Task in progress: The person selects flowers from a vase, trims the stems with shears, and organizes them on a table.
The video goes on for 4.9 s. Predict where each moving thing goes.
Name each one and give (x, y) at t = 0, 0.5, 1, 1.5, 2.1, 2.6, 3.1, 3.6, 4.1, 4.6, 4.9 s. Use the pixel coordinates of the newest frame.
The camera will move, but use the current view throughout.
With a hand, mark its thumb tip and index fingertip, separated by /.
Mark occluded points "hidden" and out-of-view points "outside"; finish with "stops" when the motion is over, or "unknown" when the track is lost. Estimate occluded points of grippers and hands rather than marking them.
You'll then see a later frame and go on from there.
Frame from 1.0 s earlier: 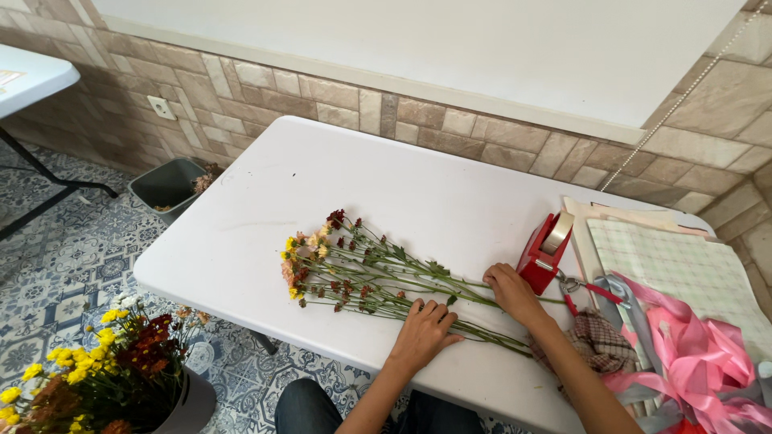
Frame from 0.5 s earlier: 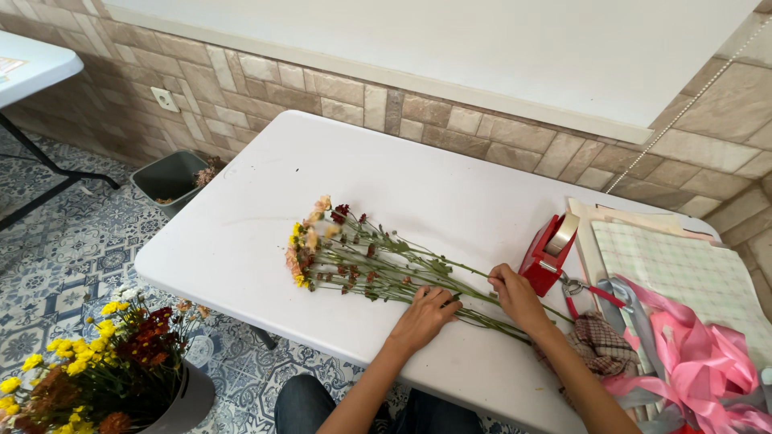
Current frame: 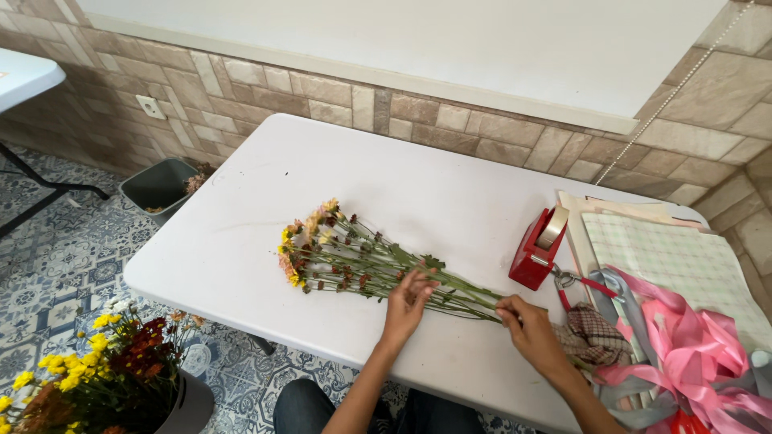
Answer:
red-handled pruning shears: (568, 283) (568, 283) (563, 279) (584, 268) (470, 297) (434, 304) (436, 306) (439, 302) (432, 299) (434, 300) (479, 264)
long peach chrysanthemum stem: (422, 270) (426, 293) (427, 292) (429, 294) (430, 299) (427, 302) (426, 302) (425, 298) (419, 297) (419, 295) (426, 292)
left hand: (434, 288)/(431, 268) (421, 285)/(424, 282) (424, 288)/(426, 285) (429, 292)/(430, 296) (437, 299)/(438, 305) (433, 305)/(417, 318) (428, 306)/(426, 317) (433, 307)/(429, 314) (428, 297)/(420, 301) (428, 294)/(426, 294) (435, 292)/(434, 292)
right hand: (498, 309)/(494, 307) (556, 299)/(580, 265) (552, 310)/(572, 273) (574, 295)/(594, 266) (474, 311)/(473, 272) (431, 317)/(429, 288) (430, 318)/(429, 291) (432, 316)/(430, 290) (425, 314)/(423, 287) (431, 315)/(428, 279) (484, 268)/(468, 246)

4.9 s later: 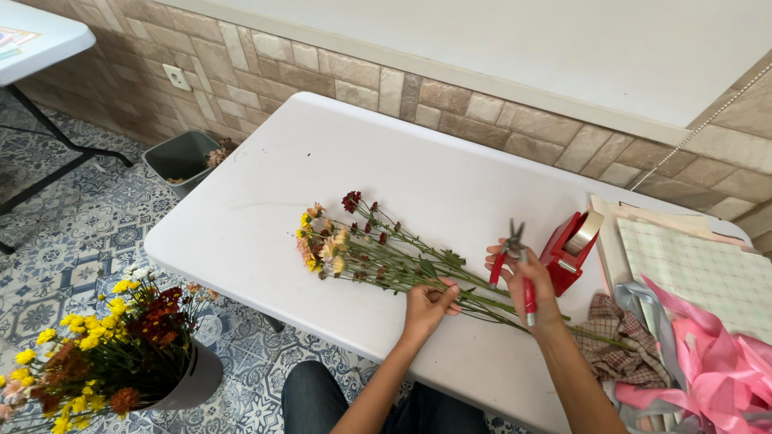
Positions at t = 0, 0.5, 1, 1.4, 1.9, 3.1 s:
red-handled pruning shears: (513, 263) (494, 307) (496, 308) (512, 306) (492, 324) (472, 318)
small peach flower sprig: (364, 268) (359, 266) (353, 261) (345, 259) stops
left hand: (457, 286)/(455, 286) (437, 287)/(431, 300) (406, 287)/(393, 279) (405, 278)/(386, 276) (405, 274)/(400, 275) (395, 248)/(395, 247)
right hand: (513, 267)/(497, 243) (482, 316)/(490, 288) (482, 311)/(491, 284) (508, 296)/(497, 284) (480, 336)/(467, 311) (454, 330)/(469, 308)

